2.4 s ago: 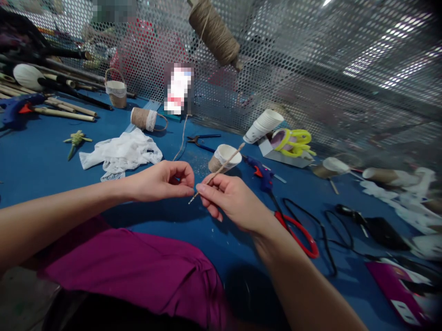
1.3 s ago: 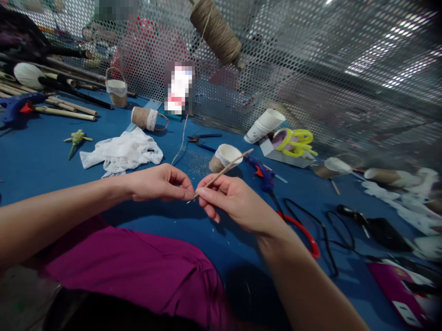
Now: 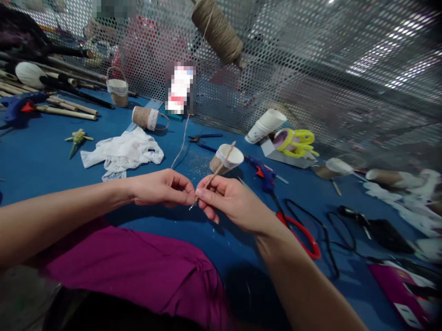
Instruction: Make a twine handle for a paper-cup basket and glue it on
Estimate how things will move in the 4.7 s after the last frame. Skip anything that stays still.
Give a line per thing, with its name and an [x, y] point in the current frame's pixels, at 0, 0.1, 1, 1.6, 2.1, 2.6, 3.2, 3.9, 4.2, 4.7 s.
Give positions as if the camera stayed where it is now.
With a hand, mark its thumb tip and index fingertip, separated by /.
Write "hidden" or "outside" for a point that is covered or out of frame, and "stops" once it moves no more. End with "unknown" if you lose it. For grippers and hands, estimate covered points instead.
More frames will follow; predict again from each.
twine-wrapped wire handle: [215, 175] [214, 167] [198, 149] [192, 149] [183, 145] stops
blue hot glue gun: [263, 171] [263, 171] [263, 171] [263, 171] [262, 170] [295, 157] [246, 197] [244, 198] stops
left hand: [197, 201]/[192, 204] [198, 194]/[194, 196] [196, 185]/[191, 180] [193, 182]/[186, 184] [190, 171]/[184, 174] stops
right hand: [193, 189]/[196, 194] [194, 185]/[198, 190] [191, 189]/[195, 196] [192, 189]/[195, 198] [263, 171]/[265, 170] [277, 175]/[283, 173] [223, 203]/[225, 210] [221, 208]/[234, 225] [222, 211]/[233, 228] [224, 212]/[231, 227]

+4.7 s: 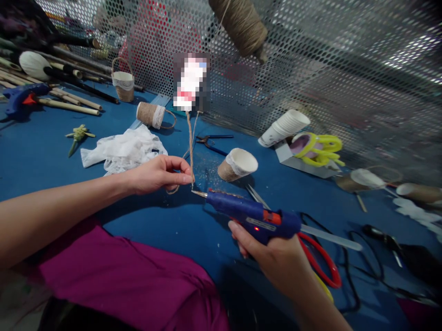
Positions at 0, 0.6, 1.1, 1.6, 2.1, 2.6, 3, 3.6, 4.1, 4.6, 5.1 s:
blue hot glue gun: [256, 215] [258, 213] [258, 213] [255, 215] [259, 214] [258, 214] [258, 213] [256, 209] [261, 201] [270, 193] [286, 173]
right hand: [231, 227]/[238, 245] [232, 227]/[234, 238] [232, 225]/[238, 243] [232, 230]/[237, 247] [233, 223]/[239, 244] [229, 225]/[241, 245] [230, 219]/[238, 236] [229, 215]/[230, 228] [243, 211]/[236, 214] [257, 205]/[255, 211] [282, 173]/[282, 177]

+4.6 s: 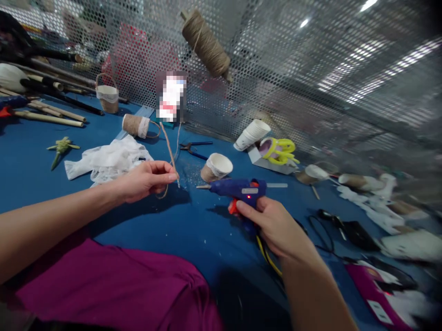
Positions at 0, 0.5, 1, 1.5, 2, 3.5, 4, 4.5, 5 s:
twine-wrapped wire handle: [171, 154] [177, 160] [183, 166] [186, 173] [181, 169] [196, 173] [208, 174] [208, 179] [208, 178]
blue hot glue gun: [242, 189] [257, 172] [247, 178] stops
left hand: [179, 178]/[172, 178] [184, 187]/[176, 188] [187, 194]/[178, 196] [186, 200]/[176, 202] [185, 194]/[173, 196] [185, 203]/[181, 205] [184, 199]/[181, 203] [183, 204]/[188, 204] [183, 203]/[186, 208]
right hand: [234, 200]/[233, 207] [254, 173]/[254, 177] [241, 167]/[244, 173] [231, 152]/[231, 153] [202, 157]/[202, 155] [179, 187]/[186, 197] [186, 186]/[193, 191] [186, 190]/[192, 194] [185, 194]/[192, 198]

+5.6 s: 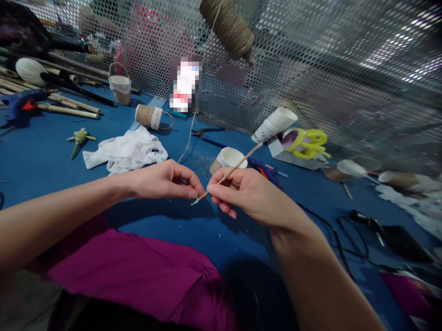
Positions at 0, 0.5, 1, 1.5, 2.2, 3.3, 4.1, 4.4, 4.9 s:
twine-wrapped wire handle: [227, 174] [231, 174] [224, 173] [221, 164] [226, 167] [224, 165] [225, 166] stops
left hand: [197, 197]/[204, 199] [198, 197]/[202, 199] [200, 195]/[200, 197] [199, 188]/[198, 189] [199, 189]/[200, 192] [198, 186]/[198, 188] [197, 184]/[198, 187] [197, 186]/[199, 188] [198, 189]/[197, 191]
right hand: [204, 191]/[210, 193] [206, 191]/[209, 192] [203, 190]/[209, 188] [203, 175]/[208, 177] [205, 181]/[210, 184] [206, 179]/[208, 176] [206, 180]/[208, 176] stops

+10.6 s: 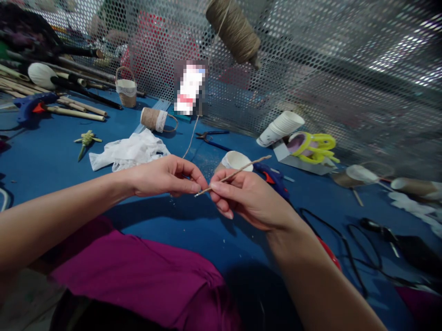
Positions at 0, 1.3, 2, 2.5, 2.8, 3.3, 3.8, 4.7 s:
right hand: [208, 185]/[212, 187] [207, 187]/[212, 188] [207, 178]/[211, 177] [207, 176]/[213, 182] [209, 180]/[214, 185] [211, 181]/[214, 183] [209, 180]/[213, 184] [209, 185]/[211, 183]

